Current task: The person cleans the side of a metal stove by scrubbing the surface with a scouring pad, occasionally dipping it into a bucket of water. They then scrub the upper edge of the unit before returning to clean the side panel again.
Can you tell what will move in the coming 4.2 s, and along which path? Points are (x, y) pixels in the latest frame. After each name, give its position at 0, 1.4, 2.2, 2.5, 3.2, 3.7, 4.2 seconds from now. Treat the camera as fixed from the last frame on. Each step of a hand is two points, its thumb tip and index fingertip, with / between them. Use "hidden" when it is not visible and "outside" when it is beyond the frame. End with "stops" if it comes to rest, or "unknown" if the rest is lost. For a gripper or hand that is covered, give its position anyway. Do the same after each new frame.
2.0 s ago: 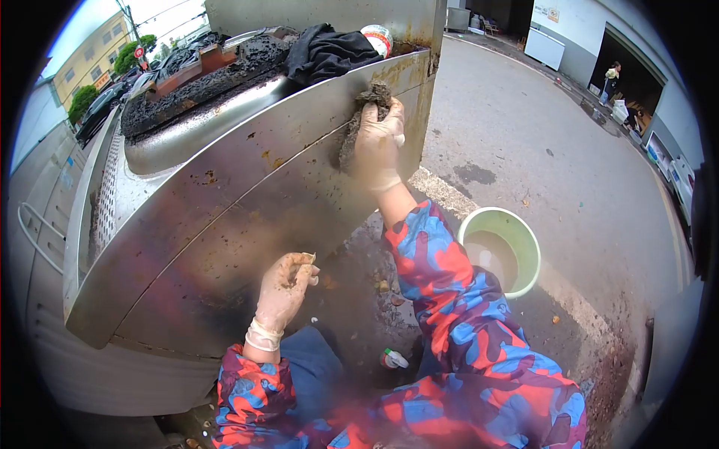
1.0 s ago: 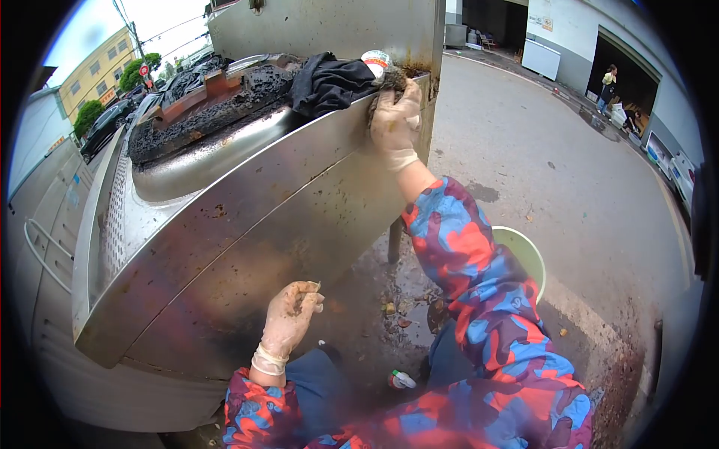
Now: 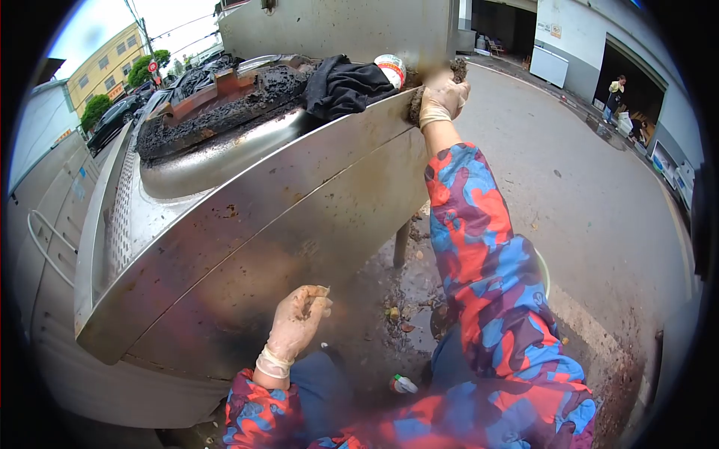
steel wool scouring pad: (433, 85) (401, 85) (412, 99) (439, 91) (451, 84) (451, 77) (437, 95)
right hand: (444, 65)/(451, 75) (420, 66)/(427, 67) (423, 88)/(435, 88) (455, 76)/(464, 87) (459, 79)/(467, 85) (455, 72)/(465, 77) (446, 85)/(457, 89)

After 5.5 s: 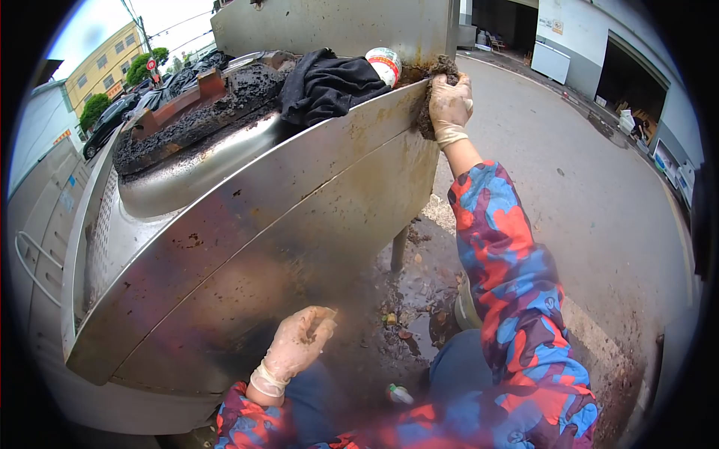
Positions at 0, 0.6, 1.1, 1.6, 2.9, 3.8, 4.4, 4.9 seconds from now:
steel wool scouring pad: (434, 85) (454, 53) (457, 46) (448, 54) (420, 67) (422, 60) (409, 60) (395, 59)
right hand: (440, 74)/(453, 74) (448, 57)/(464, 59) (453, 48)/(465, 47) (452, 44)/(463, 44) (434, 53)/(444, 53) (439, 45)/(448, 48) (430, 41)/(437, 46) (407, 43)/(427, 43)

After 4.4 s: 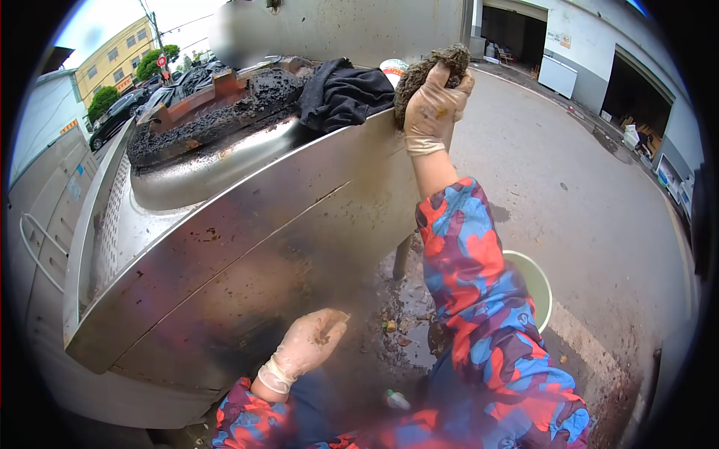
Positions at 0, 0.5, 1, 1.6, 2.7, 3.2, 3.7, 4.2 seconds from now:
steel wool scouring pad: (422, 74) (410, 72) (415, 107) (404, 127) (426, 112) (392, 115) (408, 105) (410, 100)
right hand: (443, 57)/(449, 61) (422, 58)/(441, 59) (427, 97)/(436, 92) (402, 126)/(420, 116) (436, 99)/(448, 101) (387, 128)/(405, 113) (404, 108)/(421, 102) (406, 107)/(423, 97)

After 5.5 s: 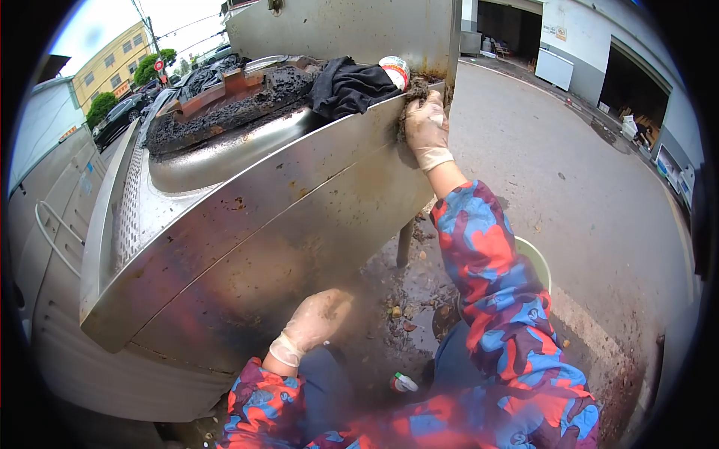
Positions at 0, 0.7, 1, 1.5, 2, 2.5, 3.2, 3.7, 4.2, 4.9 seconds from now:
steel wool scouring pad: (413, 95) (427, 166) (370, 261) (361, 283) (378, 170) (385, 182) (387, 170) (365, 194) (364, 207) (400, 132)
left hand: (348, 307)/(347, 300) (348, 289)/(344, 274) (389, 282)/(356, 246) (371, 288)/(367, 270) (390, 172)/(403, 158) (381, 180)/(387, 170) (385, 167)/(388, 154) (365, 192)/(372, 177) (365, 196)/(373, 182) (395, 128)/(400, 114)
right hand: (411, 100)/(422, 98) (430, 136)/(436, 136) (375, 258)/(371, 241) (435, 294)/(431, 294) (459, 302)/(459, 308) (473, 309)/(471, 309) (463, 299)/(463, 298) (458, 298)/(459, 300) (454, 298)/(456, 301) (449, 294)/(451, 295)

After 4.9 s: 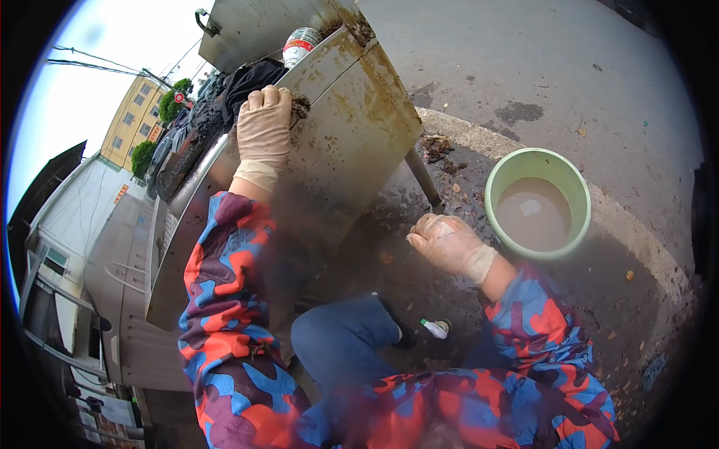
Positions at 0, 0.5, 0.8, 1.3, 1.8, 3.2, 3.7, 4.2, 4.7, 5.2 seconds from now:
steel wool scouring pad: (290, 109) (298, 137) (298, 122) (305, 127) (297, 138) (290, 153) (289, 149) (284, 148) (308, 155) (343, 168)
left hand: (282, 110)/(282, 95) (297, 135)/(299, 116) (293, 121)/(294, 105) (307, 121)/(309, 106) (296, 132)/(299, 120) (289, 147)/(294, 134) (288, 143)/(292, 132) (282, 144)/(285, 129) (307, 151)/(308, 143) (340, 165)/(345, 154)
right hand: (409, 240)/(423, 239) (411, 241)/(422, 242) (415, 239)/(429, 241) (412, 240)/(425, 241) (410, 242)/(420, 246) (417, 240)/(431, 240) (416, 243)/(429, 239) (413, 243)/(427, 242) (416, 243)/(430, 244) (417, 254)/(431, 255)

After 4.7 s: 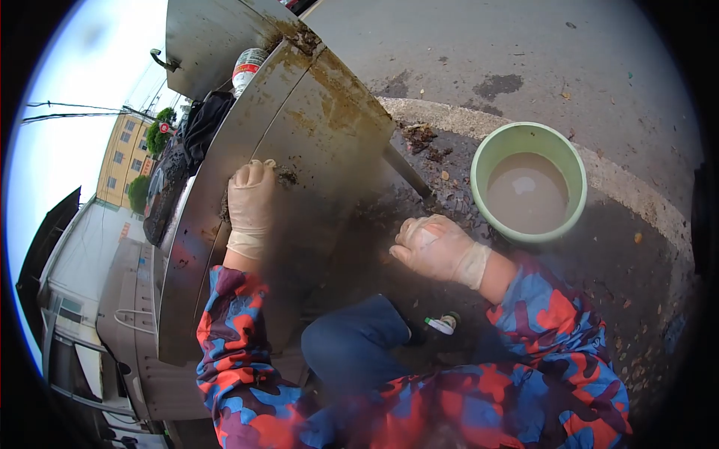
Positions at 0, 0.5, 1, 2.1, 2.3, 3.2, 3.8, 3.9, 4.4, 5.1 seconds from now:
steel wool scouring pad: (272, 181) (313, 184) (329, 150) (335, 254) (352, 219) (323, 267) (313, 274) (311, 284) (300, 287) (316, 296)
left hand: (270, 176)/(270, 168) (309, 182)/(313, 170) (323, 154)/(327, 140) (336, 259)/(337, 250) (353, 228)/(354, 217) (323, 273)/(324, 260) (304, 272)/(305, 261) (305, 285)/(307, 273) (291, 288)/(292, 278) (313, 300)/(314, 289)
right hand: (395, 252)/(412, 250) (396, 265)/(414, 261) (401, 260)/(416, 256) (402, 265)/(419, 262) (403, 267)/(417, 262) (398, 265)/(411, 262) (390, 269)/(407, 263) (391, 268)/(407, 262) (386, 270)/(401, 263) (392, 266)/(407, 261)

